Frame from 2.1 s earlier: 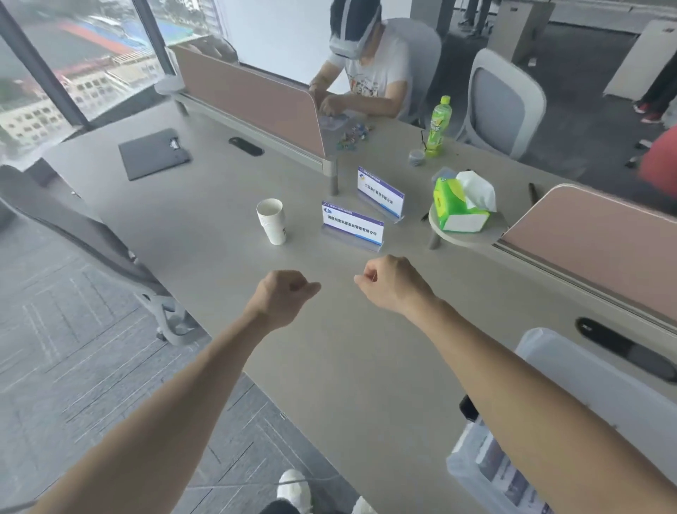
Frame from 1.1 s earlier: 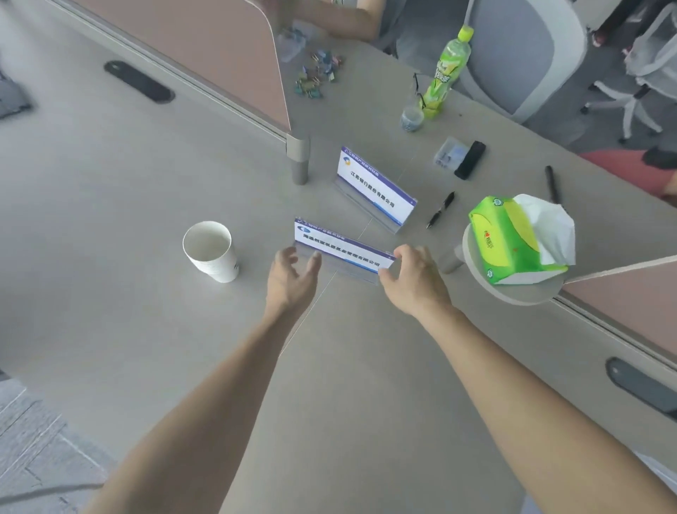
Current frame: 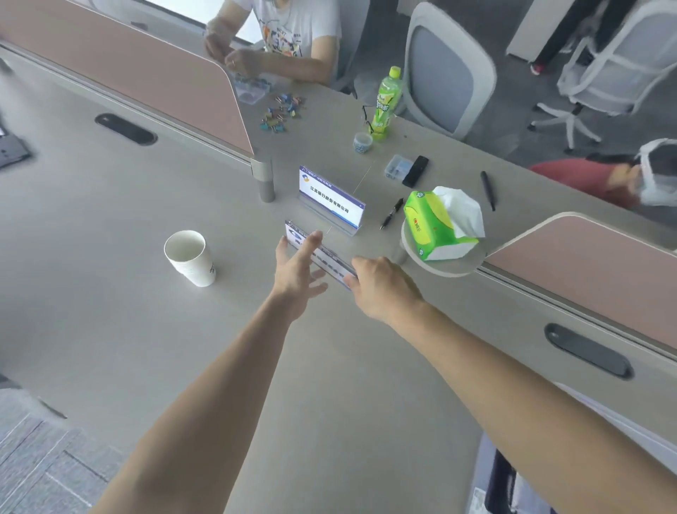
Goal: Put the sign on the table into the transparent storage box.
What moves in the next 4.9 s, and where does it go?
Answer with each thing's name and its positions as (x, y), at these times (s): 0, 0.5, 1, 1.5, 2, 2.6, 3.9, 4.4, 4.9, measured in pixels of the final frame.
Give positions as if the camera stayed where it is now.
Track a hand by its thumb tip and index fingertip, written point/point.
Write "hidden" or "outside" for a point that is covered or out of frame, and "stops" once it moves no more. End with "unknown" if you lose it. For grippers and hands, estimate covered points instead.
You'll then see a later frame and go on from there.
acrylic name sign with blue logo: (325, 258) (399, 348) (469, 424) outside outside outside hidden hidden outside
left hand: (326, 233)/(299, 233) (429, 326)/(358, 286) (534, 433)/(477, 351) outside outside outside (574, 511)/(571, 491) (575, 509)/(571, 491) (574, 510)/(566, 494)
right hand: (346, 274)/(358, 277) (402, 377)/(418, 363) (480, 425)/(494, 447) outside outside outside unknown

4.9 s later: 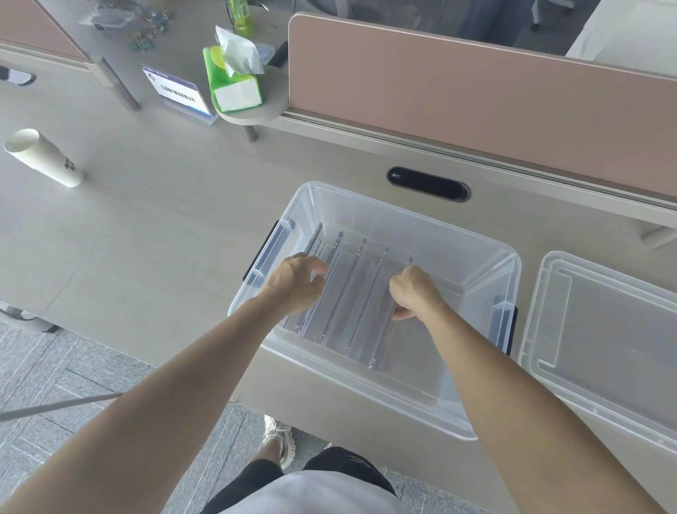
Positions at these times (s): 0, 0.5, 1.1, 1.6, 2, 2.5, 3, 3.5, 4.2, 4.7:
acrylic name sign with orange and blue logo: (179, 93) (179, 93) (179, 93) (179, 93) (179, 93) (179, 93) (179, 93) (175, 91) (105, 75) (65, 96)
left hand: (317, 272)/(326, 269) (304, 252)/(318, 259) (112, 252)/(118, 261) (5, 204)/(19, 211) (14, 158)/(18, 166) (62, 118)/(51, 127) (112, 70)/(120, 82) (159, 59)/(160, 75) (84, 45)/(88, 55) (39, 40)/(40, 46)
right hand: (395, 281)/(395, 288) (410, 256)/(417, 288) (176, 242)/(198, 265) (60, 184)/(73, 200) (75, 134)/(84, 151) (103, 96)/(106, 110) (146, 67)/(163, 91) (184, 92)/(196, 93) (126, 82)/(127, 78) (72, 99)/(68, 101)

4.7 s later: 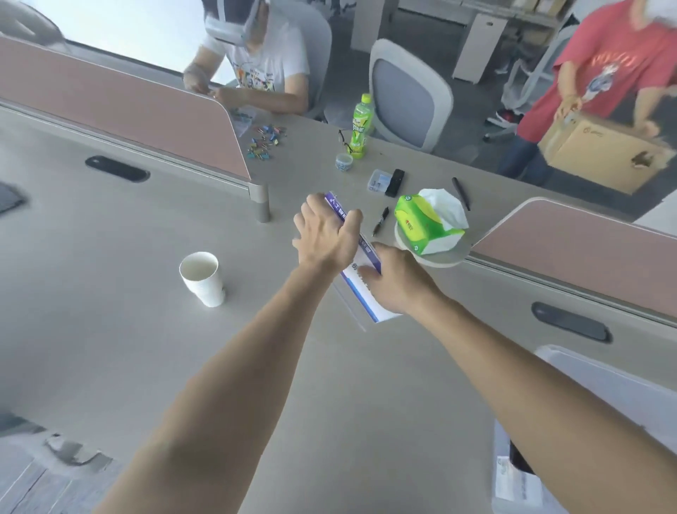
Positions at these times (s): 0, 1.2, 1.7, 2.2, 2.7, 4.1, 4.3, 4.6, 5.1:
acrylic name sign with orange and blue logo: (360, 263) (676, 509) outside outside outside (675, 501) outside (673, 501) (675, 507)
left hand: (353, 212)/(333, 210) (655, 441)/(613, 441) outside outside outside outside outside outside outside
right hand: (365, 266)/(375, 273) outside outside outside outside (664, 447)/(653, 469) (672, 434)/(670, 475) (671, 433)/(663, 469) outside

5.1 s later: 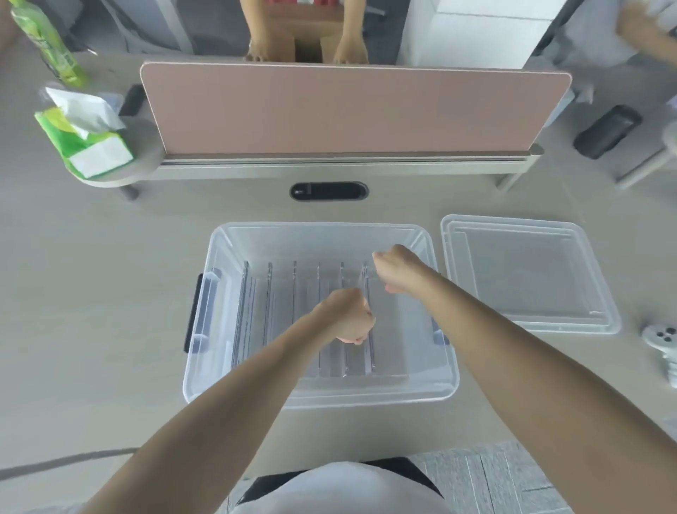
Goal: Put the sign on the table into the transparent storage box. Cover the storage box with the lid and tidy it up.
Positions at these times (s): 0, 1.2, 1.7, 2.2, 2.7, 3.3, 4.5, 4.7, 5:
transparent plastic box lid: (527, 273) (527, 273) (527, 273) (527, 273) (535, 275) (531, 275) (611, 342) (633, 361) (663, 401)
left hand: (366, 314)/(367, 323) (657, 433)/(661, 448) (657, 358)/(653, 386) (565, 278)/(564, 280) (487, 239)/(463, 258) (485, 228)/(477, 252) unknown
right hand: (384, 260)/(385, 271) outside outside (664, 301)/(666, 310) (613, 267)/(617, 272) (605, 236)/(595, 254) unknown

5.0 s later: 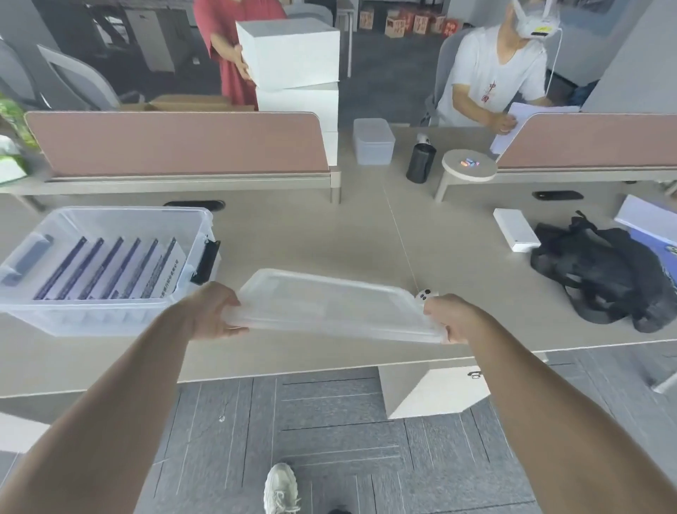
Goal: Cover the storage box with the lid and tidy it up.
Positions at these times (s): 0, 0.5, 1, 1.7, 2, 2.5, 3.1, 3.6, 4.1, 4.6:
transparent plastic box lid: (333, 307) (269, 290) (114, 291) (108, 250) (110, 250) (111, 253) (113, 258) (126, 262) stops
left hand: (237, 308)/(244, 299) (156, 297)/(161, 307) outside outside outside/(9, 262) (2, 261)/(11, 259) (4, 265)/(18, 271) (25, 253)/(29, 266) (22, 252)/(16, 258) (25, 252)/(19, 250)
right hand: (430, 314)/(424, 314) (366, 277)/(365, 304) (234, 273)/(229, 305) (195, 238)/(208, 250) (194, 244)/(188, 256) (195, 247)/(188, 263) (195, 251)/(197, 259) (196, 246)/(215, 264) (197, 246)/(218, 252) (190, 249)/(206, 233)

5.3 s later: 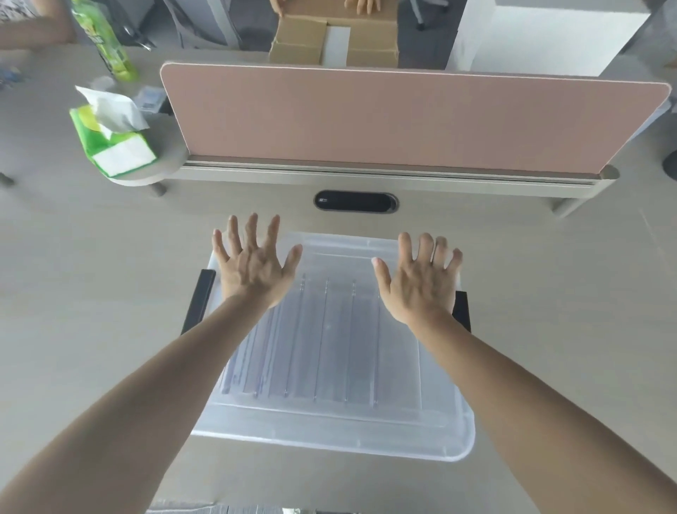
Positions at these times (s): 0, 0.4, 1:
left hand: (295, 245)/(273, 217) (294, 245)/(275, 221) (297, 345)/(286, 291)
right hand: (381, 261)/(408, 247) (383, 252)/(413, 221) (357, 360)/(381, 309)

